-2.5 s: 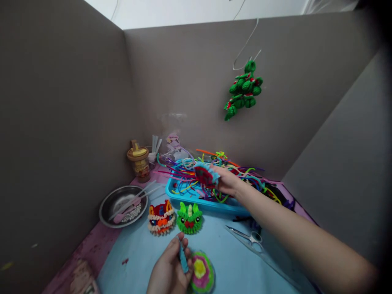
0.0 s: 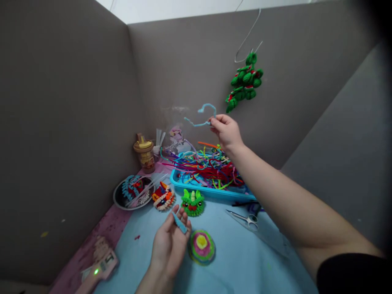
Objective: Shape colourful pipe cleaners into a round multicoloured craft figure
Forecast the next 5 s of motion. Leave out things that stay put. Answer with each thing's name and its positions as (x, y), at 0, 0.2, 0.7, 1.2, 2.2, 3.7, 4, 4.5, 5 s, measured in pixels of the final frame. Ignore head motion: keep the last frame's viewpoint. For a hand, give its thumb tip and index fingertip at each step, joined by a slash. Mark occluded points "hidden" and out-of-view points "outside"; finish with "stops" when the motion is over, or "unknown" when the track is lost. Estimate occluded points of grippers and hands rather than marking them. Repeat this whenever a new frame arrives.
short light blue pipe cleaner coil: (180, 224) (178, 223) hidden hidden hidden (205, 268) stops
long light blue pipe cleaner: (207, 123) (206, 145) (232, 264) (253, 275) (250, 274) (237, 274) (240, 277) (244, 280) (245, 278)
left hand: (175, 215)/(177, 207) (173, 211)/(175, 205) (210, 253)/(214, 241) (250, 282)/(246, 269) (233, 274)/(233, 251) (244, 277)/(248, 279) (251, 279)/(248, 280) (250, 274)/(249, 291) (244, 274)/(243, 287)
right hand: (209, 124)/(209, 127) (215, 151)/(217, 155) (251, 283)/(243, 286) (256, 289)/(244, 259) (264, 234)/(256, 231) (256, 276)/(248, 266) (259, 278)/(252, 277) (262, 282)/(248, 282) (257, 281)/(249, 278)

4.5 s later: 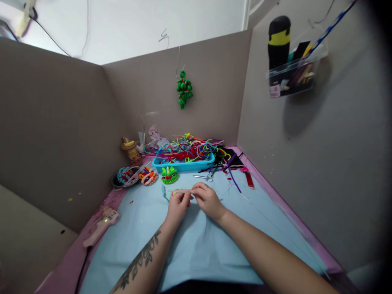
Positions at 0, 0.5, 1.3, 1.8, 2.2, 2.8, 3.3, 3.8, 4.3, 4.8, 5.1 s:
left hand: (190, 191)/(193, 202) (187, 193)/(189, 201) (184, 192)/(186, 192) (187, 193)/(189, 199) (187, 192)/(189, 197) (189, 195)/(191, 200) (190, 196)/(193, 191) stops

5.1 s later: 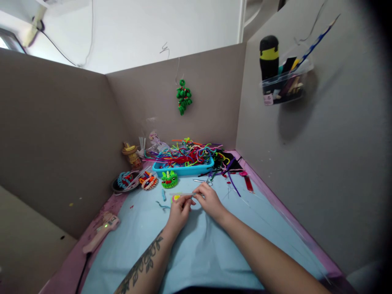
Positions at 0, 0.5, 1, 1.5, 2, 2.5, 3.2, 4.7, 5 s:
left hand: (191, 200)/(194, 198) (191, 200)/(195, 205) (191, 200)/(195, 202) (187, 198)/(190, 203) (189, 199)/(191, 200) (190, 199)/(190, 205) (189, 197)/(191, 203) (193, 200)/(195, 201) (194, 202)/(195, 199)

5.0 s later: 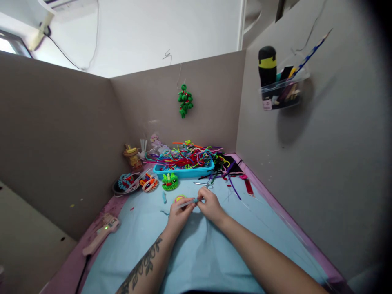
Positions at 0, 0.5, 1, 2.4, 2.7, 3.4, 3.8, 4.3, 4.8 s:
thin pale stick: (187, 203) (184, 200) (185, 189) (186, 195) (185, 196) (186, 196) (185, 198) (183, 198) (185, 193)
left hand: (195, 204)/(196, 202) (191, 201)/(193, 201) (191, 201)/(192, 199) (193, 203)/(194, 198) (193, 203)/(194, 199) (192, 202)/(193, 199) (188, 197)/(190, 209) (187, 198)/(190, 202) (190, 201)/(193, 199)
right hand: (200, 200)/(200, 201) (197, 203)/(192, 199) (198, 195)/(196, 199) (198, 195)/(197, 196) (198, 196)/(198, 196) (202, 199)/(201, 200) (197, 198)/(196, 202) (195, 200)/(191, 196) (198, 194)/(195, 197)

